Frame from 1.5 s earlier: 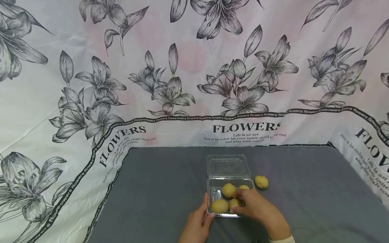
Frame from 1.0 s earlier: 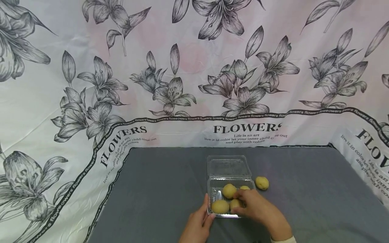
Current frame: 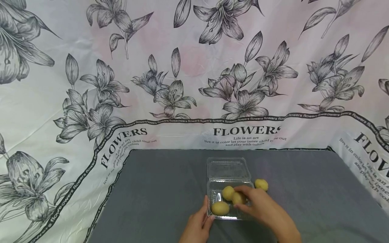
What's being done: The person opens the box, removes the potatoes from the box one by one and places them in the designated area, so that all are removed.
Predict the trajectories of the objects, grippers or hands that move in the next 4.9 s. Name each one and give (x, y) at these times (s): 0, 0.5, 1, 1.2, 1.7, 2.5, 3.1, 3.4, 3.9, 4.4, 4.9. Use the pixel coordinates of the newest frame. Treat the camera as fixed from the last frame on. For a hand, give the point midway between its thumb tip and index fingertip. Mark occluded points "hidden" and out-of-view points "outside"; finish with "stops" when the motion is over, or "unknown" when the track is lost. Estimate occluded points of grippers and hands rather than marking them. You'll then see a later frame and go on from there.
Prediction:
brownish yellow potato: (239, 199) (238, 192) (241, 188) (243, 187) (251, 183) (264, 179) (272, 179) (274, 179) (279, 180) (280, 182) (281, 184)
right hand: (236, 197) (236, 191) (240, 187) (242, 186) (249, 184) (264, 179) (271, 179) (273, 179) (278, 179) (280, 181) (279, 182)

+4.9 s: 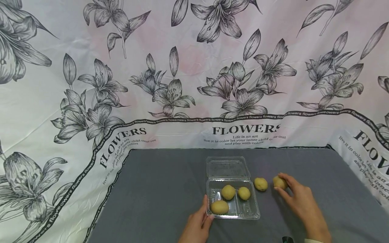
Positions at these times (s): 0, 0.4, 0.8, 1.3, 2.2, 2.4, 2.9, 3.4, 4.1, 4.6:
right hand: (279, 181) (278, 182) (277, 182) (276, 182) (278, 183) (278, 183) (275, 178) (258, 177) (241, 185) (232, 192)

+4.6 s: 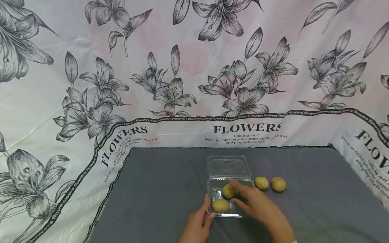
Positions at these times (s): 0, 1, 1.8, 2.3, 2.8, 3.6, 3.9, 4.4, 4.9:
oval yellow potato: (229, 191) (227, 193) (226, 194) (226, 194) (226, 194) (232, 188) (235, 186) (244, 183) (252, 180)
right hand: (232, 191) (230, 192) (228, 194) (227, 194) (227, 193) (234, 187) (237, 186) (246, 183) (253, 180)

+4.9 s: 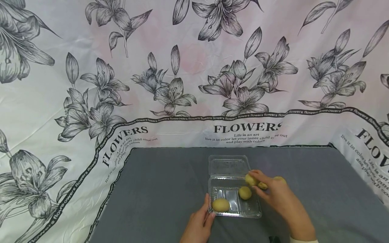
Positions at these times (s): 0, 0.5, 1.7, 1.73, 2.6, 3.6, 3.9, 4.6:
oval yellow potato: (252, 179) (266, 175) (291, 178) (291, 178) (298, 182) (296, 184) stops
right hand: (253, 179) (268, 176) (293, 178) (293, 178) (298, 181) (297, 182) (298, 183) (295, 178)

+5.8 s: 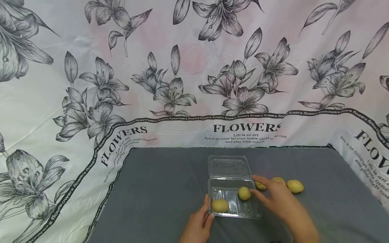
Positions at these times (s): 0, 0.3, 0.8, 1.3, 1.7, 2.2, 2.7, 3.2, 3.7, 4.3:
small yellow potato: (244, 194) (244, 194) (244, 194) (241, 193) (240, 193) (238, 194) (238, 193) (238, 193) (238, 189) (241, 184)
right hand: (253, 183) (245, 187) (240, 190) (239, 192) (238, 196) (240, 197) (240, 196) (237, 193) (236, 189) (240, 183)

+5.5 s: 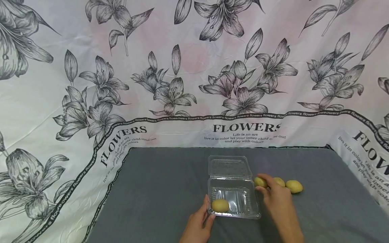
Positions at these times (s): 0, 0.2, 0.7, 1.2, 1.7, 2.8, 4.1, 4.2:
small yellow potato: (260, 182) (264, 182) (269, 185) (271, 188) (272, 191) (271, 199) (268, 202) hidden
right hand: (259, 180) (262, 180) (267, 183) (269, 186) (270, 190) (267, 198) (252, 193) (246, 194)

